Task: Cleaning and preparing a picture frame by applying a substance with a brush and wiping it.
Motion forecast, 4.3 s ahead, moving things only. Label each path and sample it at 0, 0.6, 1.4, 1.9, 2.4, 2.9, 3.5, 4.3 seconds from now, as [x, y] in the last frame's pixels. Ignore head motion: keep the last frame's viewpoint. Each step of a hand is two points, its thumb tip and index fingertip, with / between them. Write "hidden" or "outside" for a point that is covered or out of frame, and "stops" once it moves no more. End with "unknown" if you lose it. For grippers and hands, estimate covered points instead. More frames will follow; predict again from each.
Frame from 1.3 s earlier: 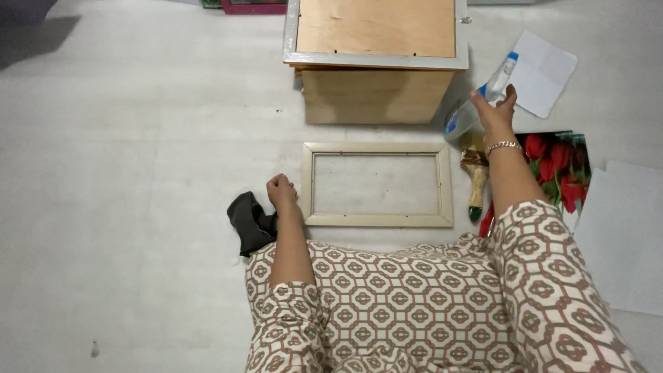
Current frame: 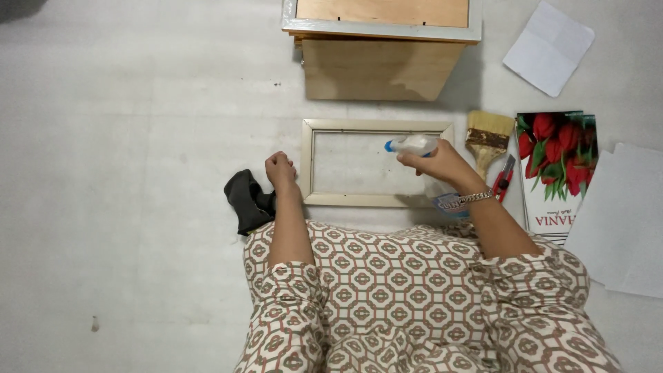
clear spray bottle with blue nozzle: [435, 174] [493, 74] [501, 66] [479, 78] stops
black cloth: [248, 202] [248, 202] [248, 202] [248, 202] [273, 185] [366, 178] [360, 170] [412, 159]
left hand: [282, 156]/[280, 153] [283, 156]/[284, 153] [284, 155]/[285, 153] [277, 157]/[270, 154] [271, 172]/[251, 157] [321, 146]/[330, 141] [302, 153]/[299, 150] [285, 154]/[281, 146]
right hand: [401, 158]/[406, 159] [497, 61]/[520, 42] [502, 73]/[520, 60] [499, 168]/[502, 168] [442, 158]/[441, 152] [369, 173]/[361, 150] [356, 179]/[345, 169] [417, 164]/[407, 150]

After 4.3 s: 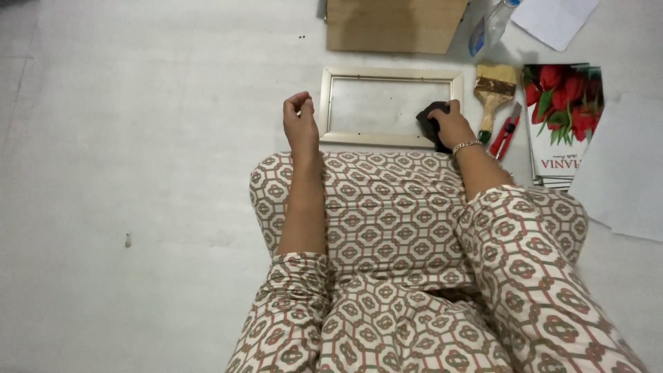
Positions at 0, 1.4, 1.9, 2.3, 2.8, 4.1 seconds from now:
black cloth: [435, 124] [410, 140] [354, 111] [360, 130] [382, 140] [441, 134]
left hand: [309, 105]/[306, 96] [320, 128]/[295, 126] [325, 126]/[296, 126] stops
right hand: [441, 131]/[431, 116] [400, 151]/[397, 146] [349, 119]/[340, 109] [360, 136]/[349, 127] [384, 153]/[373, 138] [431, 131]/[439, 116]

